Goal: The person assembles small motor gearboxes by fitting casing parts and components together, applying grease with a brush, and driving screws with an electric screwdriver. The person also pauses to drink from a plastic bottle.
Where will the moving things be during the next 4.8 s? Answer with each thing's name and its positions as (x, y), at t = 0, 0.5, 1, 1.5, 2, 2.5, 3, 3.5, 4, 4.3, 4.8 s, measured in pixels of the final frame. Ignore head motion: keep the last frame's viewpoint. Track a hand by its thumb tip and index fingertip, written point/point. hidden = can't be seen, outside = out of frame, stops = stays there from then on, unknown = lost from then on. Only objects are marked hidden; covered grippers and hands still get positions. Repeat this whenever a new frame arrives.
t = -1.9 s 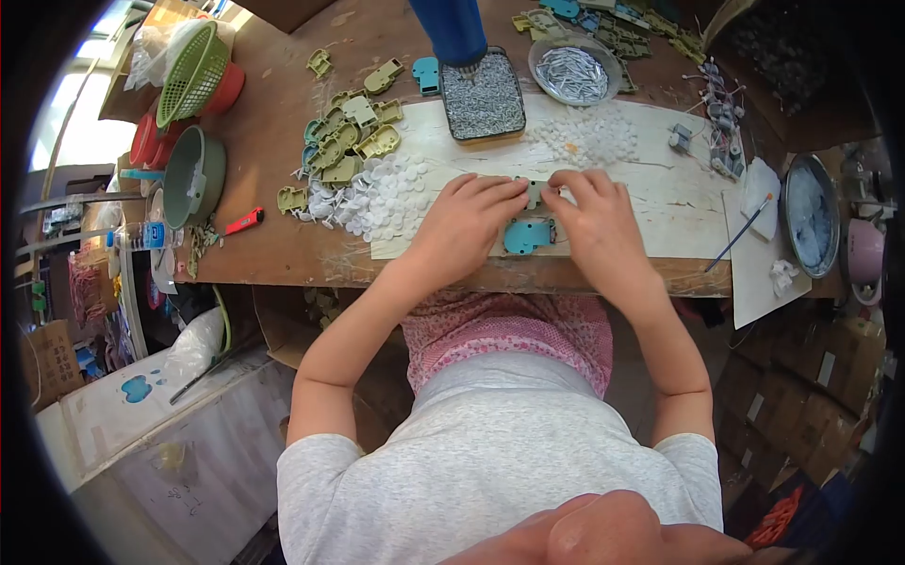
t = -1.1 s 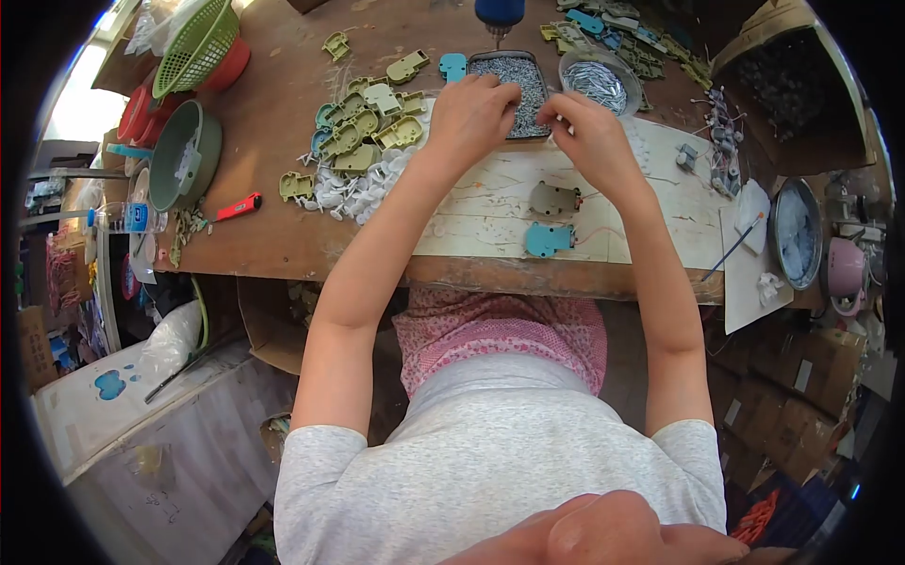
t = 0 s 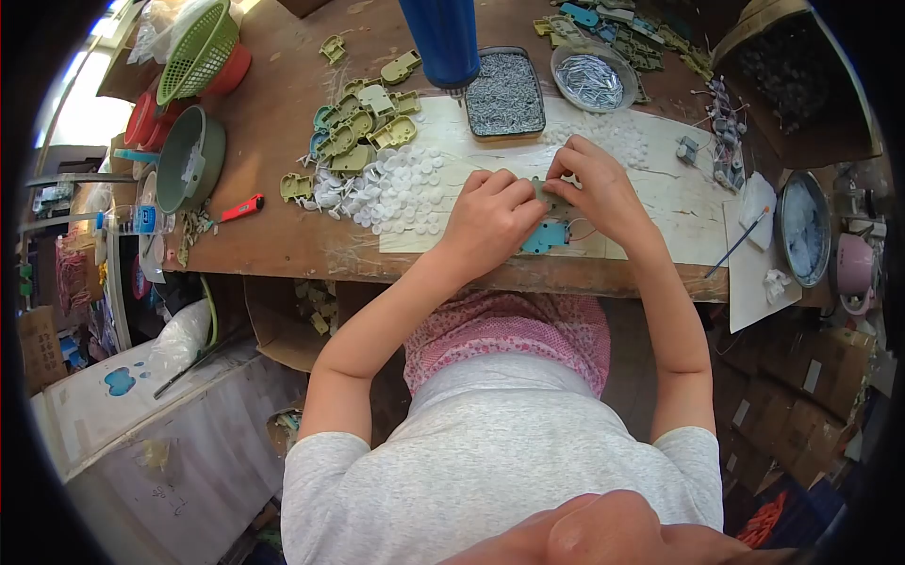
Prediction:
blue electric screwdriver: (441, 38) (441, 38) (441, 38) (441, 38) (451, 38) (659, 82) (620, 75) (634, 124) (648, 150) (643, 160) (634, 205)
left hand: (535, 217)/(535, 213) (495, 104)/(494, 97) (500, 113)/(504, 104) (499, 211)/(506, 204) (531, 263)/(532, 256) (531, 209)/(543, 172) (533, 212)/(542, 180) (533, 213)/(538, 183) (524, 257)/(533, 217) (524, 257)/(533, 221) (526, 258)/(526, 226)
right hand: (552, 182)/(561, 174) (530, 105)/(523, 94) (543, 113)/(539, 107) (551, 228)/(555, 217) outside (634, 134)/(581, 70) (617, 139)/(551, 80) (603, 199)/(567, 111) (617, 224)/(583, 124) (622, 232)/(571, 136) (600, 278)/(557, 175)

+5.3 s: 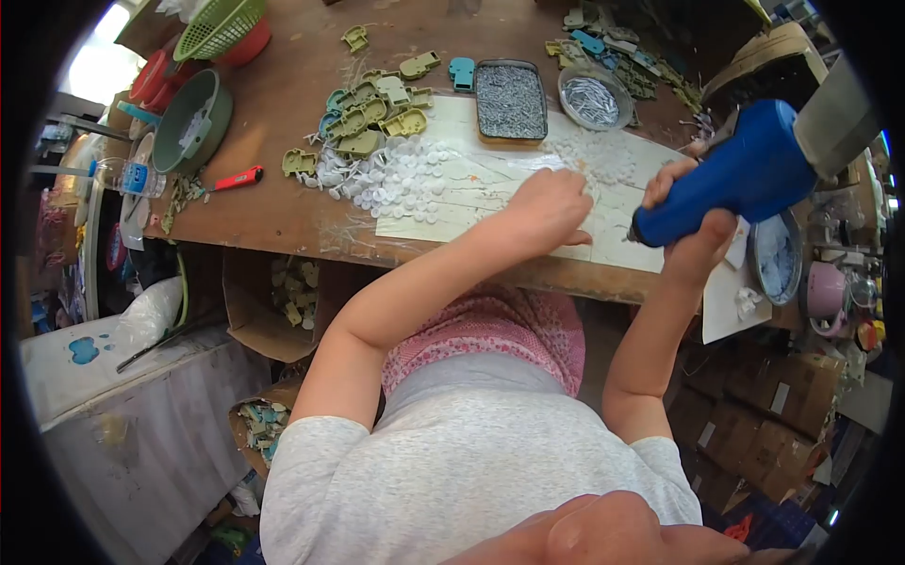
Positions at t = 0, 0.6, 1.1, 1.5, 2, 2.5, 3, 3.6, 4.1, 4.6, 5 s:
blue electric screwdriver: (735, 169) (650, 105) (529, 20) outside outside outside (520, 20) stops
grey-green gearbox: (418, 233) (297, 286) hidden hidden hidden hidden hidden hidden hidden hidden hidden
turquoise gearbox: (428, 267) (304, 308) hidden hidden hidden hidden hidden hidden hidden hidden hidden
olive casing half: hidden hidden hidden hidden hidden hidden (534, 195) (528, 224) stops
left hand: (586, 228)/(578, 196) (296, 298)/(292, 300) (447, 118)/(436, 48) (527, 77)/(504, 34) (550, 76)/(527, 25) (527, 78)/(505, 28) (449, 156)/(439, 121) (520, 200)/(523, 183) (592, 102)/(596, 97) (594, 98)/(593, 96) (575, 126)/(581, 117)
right hand: (733, 233)/(693, 140) (647, 157)/(596, 94) (556, 85)/(566, 51) (649, 128)/(650, 113) (652, 122)/(648, 90) (648, 122)/(647, 96) (559, 201)/(554, 175) (604, 128)/(607, 121) (609, 97)/(606, 93) (605, 137)/(603, 130) (537, 183)/(541, 176)

